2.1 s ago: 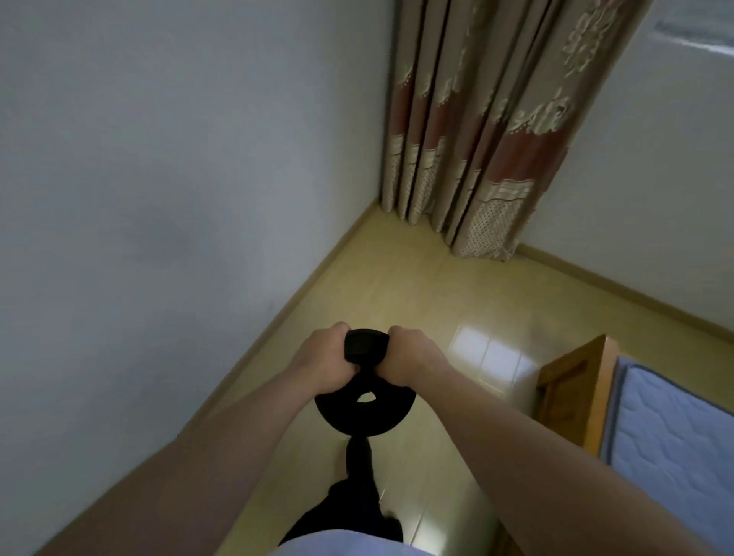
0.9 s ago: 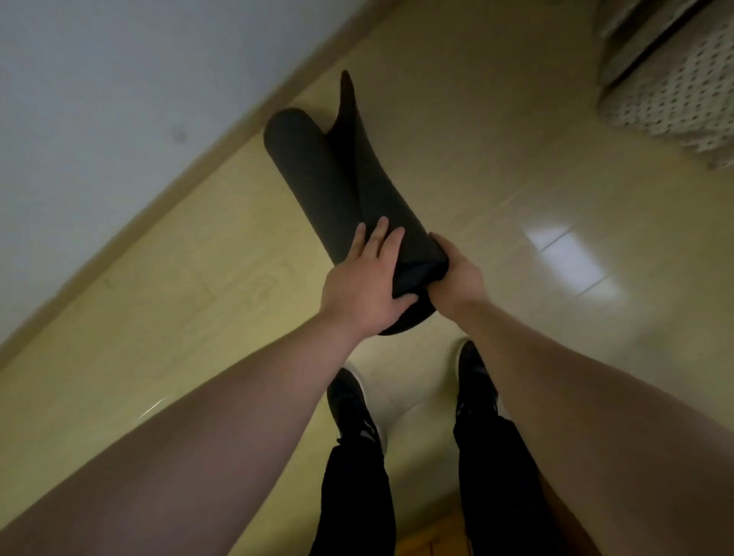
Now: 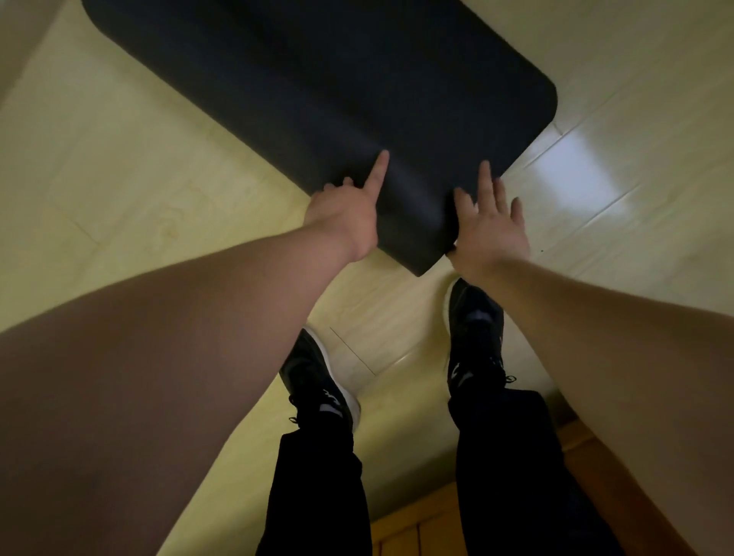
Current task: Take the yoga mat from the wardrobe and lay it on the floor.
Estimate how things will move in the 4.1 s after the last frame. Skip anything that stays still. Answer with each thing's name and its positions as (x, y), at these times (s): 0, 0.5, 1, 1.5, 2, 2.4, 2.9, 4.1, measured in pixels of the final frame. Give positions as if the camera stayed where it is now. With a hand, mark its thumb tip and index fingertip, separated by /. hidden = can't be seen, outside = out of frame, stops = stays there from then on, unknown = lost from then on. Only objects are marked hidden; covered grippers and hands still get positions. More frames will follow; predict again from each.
black yoga mat: (344, 92) (316, 133) (281, 204) (238, 264) (203, 324) (159, 371) (117, 419) (53, 474)
left hand: (356, 223)/(382, 147) (314, 270)/(323, 205) (247, 344)/(254, 292) (172, 406)/(198, 358) (138, 435)/(151, 404) (106, 463)/(117, 434) (75, 499)/(85, 473) (38, 542)/(39, 521)
right hand: (452, 247)/(458, 184) (384, 287)/(381, 247) (293, 335)/(286, 304) (238, 383)/(233, 364) (194, 438)/(201, 402) (156, 476)/(159, 449) (115, 511)/(126, 471) outside/(82, 529)

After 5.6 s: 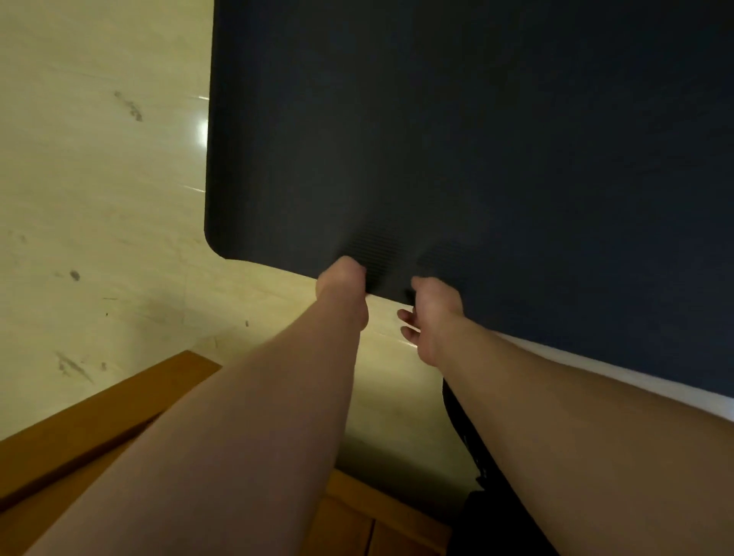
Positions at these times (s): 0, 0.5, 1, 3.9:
black yoga mat: (482, 155) (543, 70) outside outside
right hand: (411, 283)/(410, 287) (431, 204)/(435, 181) outside outside

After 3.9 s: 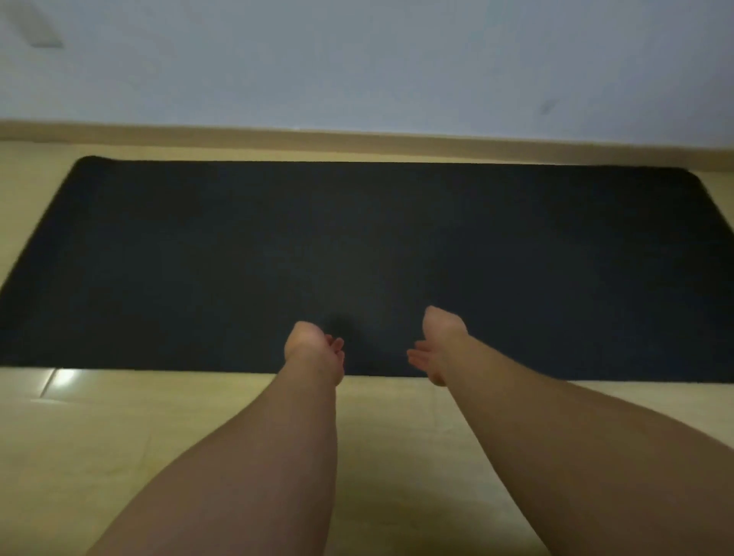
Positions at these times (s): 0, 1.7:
left hand: (311, 335)/(331, 333) (242, 346)/(236, 356)
right hand: (428, 316)/(427, 328) (320, 339)/(308, 353)

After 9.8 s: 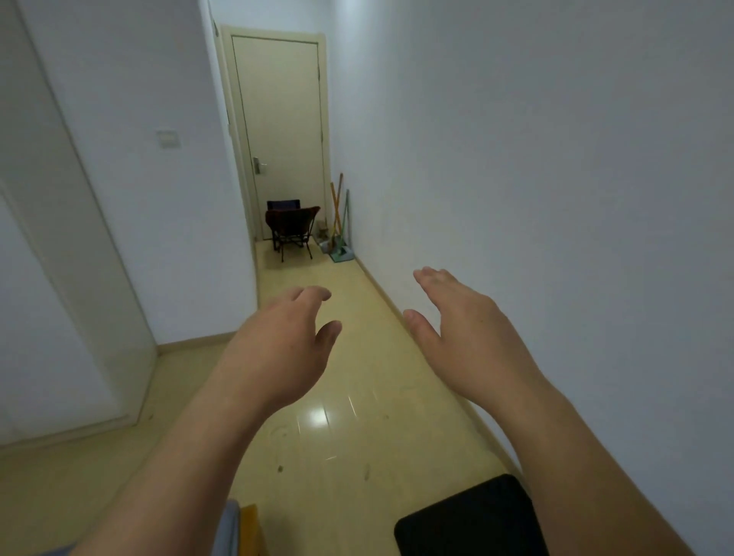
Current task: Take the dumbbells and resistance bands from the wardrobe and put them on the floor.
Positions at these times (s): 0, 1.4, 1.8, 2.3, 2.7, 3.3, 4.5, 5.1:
left hand: (340, 315)/(330, 283) (113, 214)/(100, 210) (14, 208)/outside outside outside outside outside outside
right hand: (408, 305)/(418, 259) (146, 201)/(134, 190) (44, 190)/(30, 182) outside outside outside outside outside

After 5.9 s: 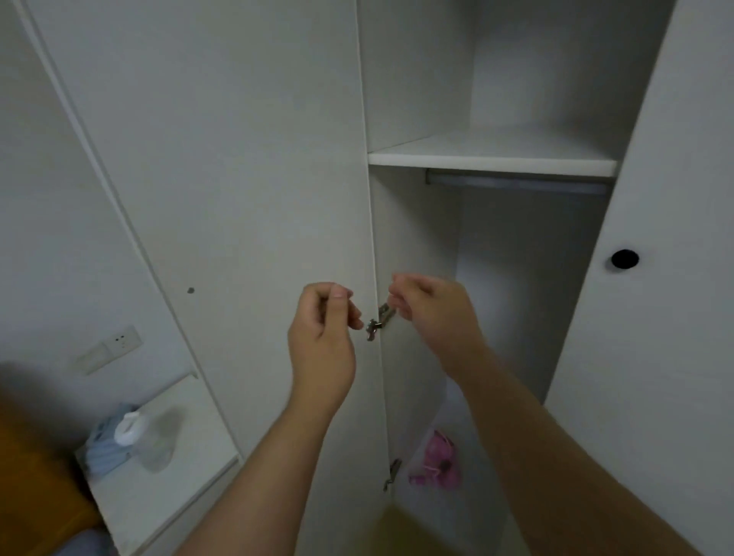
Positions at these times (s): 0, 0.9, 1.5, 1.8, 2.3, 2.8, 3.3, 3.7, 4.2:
white wardrobe door: (665, 298) outside outside outside outside hidden outside stops
left hand: (334, 292)/(348, 300) (562, 234)/(575, 251) (622, 299)/(636, 354) outside unknown
right hand: (396, 277)/(387, 292) (614, 250)/(605, 254) (710, 354)/(681, 362) outside unknown

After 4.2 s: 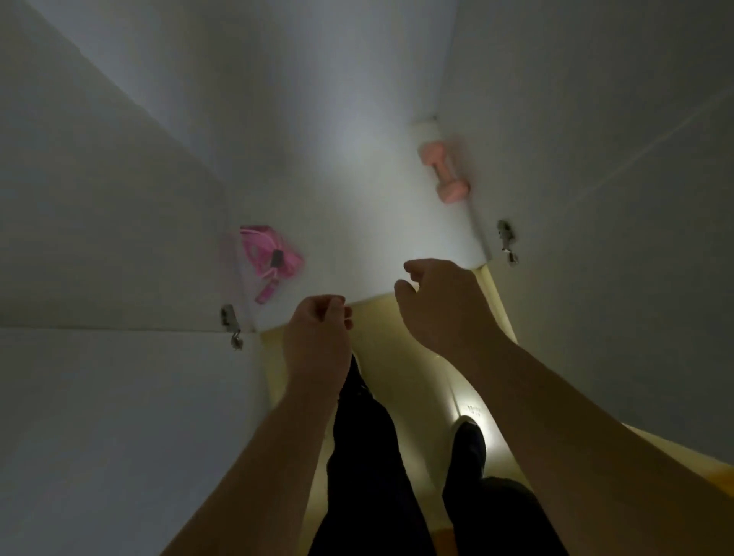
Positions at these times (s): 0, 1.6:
pink dumbbell: (444, 172) (426, 178)
left hand: (334, 301)/(344, 302) (371, 222)/(375, 224)
right hand: (402, 274)/(404, 254) (413, 176)/(420, 176)

